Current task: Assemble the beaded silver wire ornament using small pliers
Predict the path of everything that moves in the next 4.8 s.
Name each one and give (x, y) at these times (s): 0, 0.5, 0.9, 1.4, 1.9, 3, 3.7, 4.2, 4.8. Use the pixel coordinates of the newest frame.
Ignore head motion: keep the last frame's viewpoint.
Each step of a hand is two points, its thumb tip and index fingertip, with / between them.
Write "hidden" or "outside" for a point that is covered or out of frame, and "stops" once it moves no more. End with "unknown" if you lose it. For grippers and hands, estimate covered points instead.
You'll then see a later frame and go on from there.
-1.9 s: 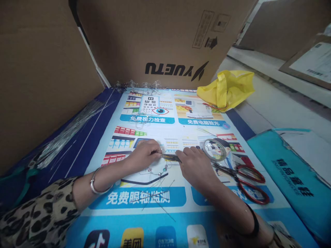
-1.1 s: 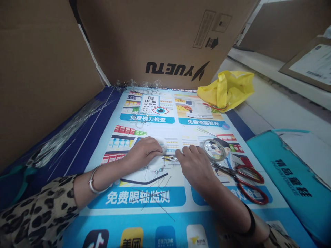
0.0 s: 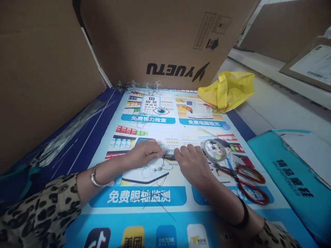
left hand: (162, 154)/(161, 160) (162, 154)/(161, 159) (161, 150)/(161, 154) (160, 150)/(160, 153) (160, 151)/(159, 153) (157, 152)/(159, 156) (157, 152)/(159, 157) (154, 149)/(155, 152) (144, 157)/(147, 157)
right hand: (180, 155)/(177, 152) (181, 155)/(177, 152) (182, 156)/(180, 155) (182, 157)/(179, 156) (182, 157)/(179, 156) (183, 158)/(180, 157) (184, 158)/(180, 158) (187, 160)/(182, 156) (181, 162)/(174, 153)

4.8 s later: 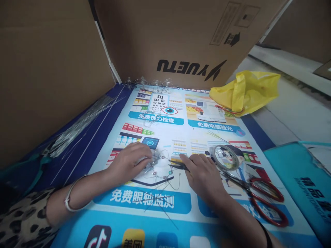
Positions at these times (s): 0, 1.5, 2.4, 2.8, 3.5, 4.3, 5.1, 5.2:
small pliers with yellow-black handles: (181, 165) (185, 163) (173, 188) (167, 193) (182, 181) (181, 175) (179, 169) (179, 166)
beaded silver wire ornament: (161, 166) (164, 175) (160, 169) stops
left hand: (150, 158)/(152, 159) (163, 187)/(174, 169) (155, 164)/(163, 158) (154, 164)/(162, 158) (155, 165)/(161, 159) (157, 175)/(161, 168) (157, 164)/(164, 161) (158, 164)/(168, 160)
right hand: (187, 167)/(181, 156) (184, 165)/(181, 158) (172, 188)/(168, 182) (172, 192)/(168, 186) (183, 184)/(183, 179) (182, 180)/(188, 181) (182, 171)/(186, 172) (182, 169)/(186, 168)

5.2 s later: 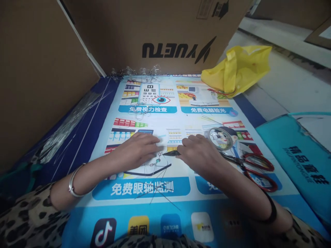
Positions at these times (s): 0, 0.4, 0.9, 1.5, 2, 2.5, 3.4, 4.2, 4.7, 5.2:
small pliers with yellow-black handles: (175, 153) (170, 149) (166, 148) (164, 149) (169, 152) (161, 147) (160, 147) (163, 145) (169, 145) (166, 151)
beaded silver wire ornament: (157, 159) (151, 161) (146, 159) (147, 160) (147, 160) (147, 160) (146, 161) stops
left hand: (154, 154)/(163, 150) (152, 151)/(155, 151) (148, 147)/(150, 150) (148, 148)/(151, 150) (148, 148)/(148, 151) (149, 148)/(150, 150) (147, 148)/(150, 151) (146, 148)/(149, 153) (149, 150)/(149, 153) (149, 151)/(151, 153)
right hand: (179, 155)/(182, 154) (172, 152)/(177, 150) (170, 151)/(173, 149) (171, 147)/(173, 150) (166, 156)/(174, 161) (159, 153)/(159, 154) (158, 152)/(157, 150) (163, 152)/(160, 150) (166, 149)/(169, 146) (164, 154)/(171, 152)

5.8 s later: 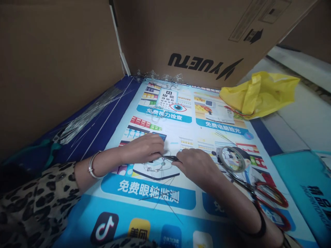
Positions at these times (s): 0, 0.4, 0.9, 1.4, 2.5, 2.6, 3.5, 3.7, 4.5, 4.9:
small pliers with yellow-black handles: (175, 158) (177, 158) (178, 159) (178, 160) (178, 161) (178, 161) (182, 157) (186, 158) (181, 166) (179, 166)
beaded silver wire ornament: (157, 165) (158, 162) (157, 166) (157, 165) (160, 168) (160, 168) (163, 169) (162, 168) (160, 170) (160, 170)
left hand: (162, 154)/(162, 156) (162, 152)/(159, 150) (161, 153)/(158, 153) (159, 153)/(160, 151) (163, 158)/(164, 155) (163, 159)/(165, 155) (163, 159)/(162, 163) (163, 159)/(164, 161) (162, 160)/(162, 163) (162, 160)/(161, 164)
right hand: (173, 161)/(180, 162) (175, 161)/(181, 163) (176, 162)/(182, 164) (176, 163)/(181, 163) (174, 165)/(182, 170) (175, 164)/(182, 169) (177, 159)/(181, 166) (183, 161)/(185, 162) (180, 169)/(179, 167) (181, 169)/(181, 170)

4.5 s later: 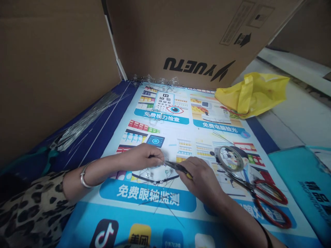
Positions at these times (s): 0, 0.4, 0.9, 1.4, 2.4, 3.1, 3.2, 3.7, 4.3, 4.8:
small pliers with yellow-black handles: (180, 168) (178, 169) (178, 168) (177, 167) (177, 166) (179, 176) (175, 175) (179, 170) stops
beaded silver wire ornament: (159, 173) (158, 173) (158, 174) (157, 174) (159, 172) (163, 168) stops
right hand: (179, 171)/(178, 169) (180, 171)/(180, 172) (180, 170)/(180, 171) (177, 170)/(178, 169) (179, 169)/(180, 169) (180, 179)/(183, 180) (176, 179)/(180, 180) (180, 174)/(185, 177) (181, 175)/(185, 176) (181, 173)/(185, 174)

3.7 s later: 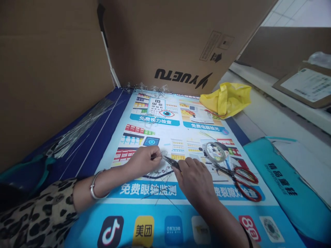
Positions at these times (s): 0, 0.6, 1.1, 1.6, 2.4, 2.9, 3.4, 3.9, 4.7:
left hand: (158, 159)/(158, 162) (161, 157)/(161, 161) (161, 157)/(161, 161) (161, 158)/(161, 162) (162, 160)/(162, 163) (163, 160)/(163, 164) (164, 158)/(165, 162) (163, 159)/(164, 164) (163, 162)/(162, 169)

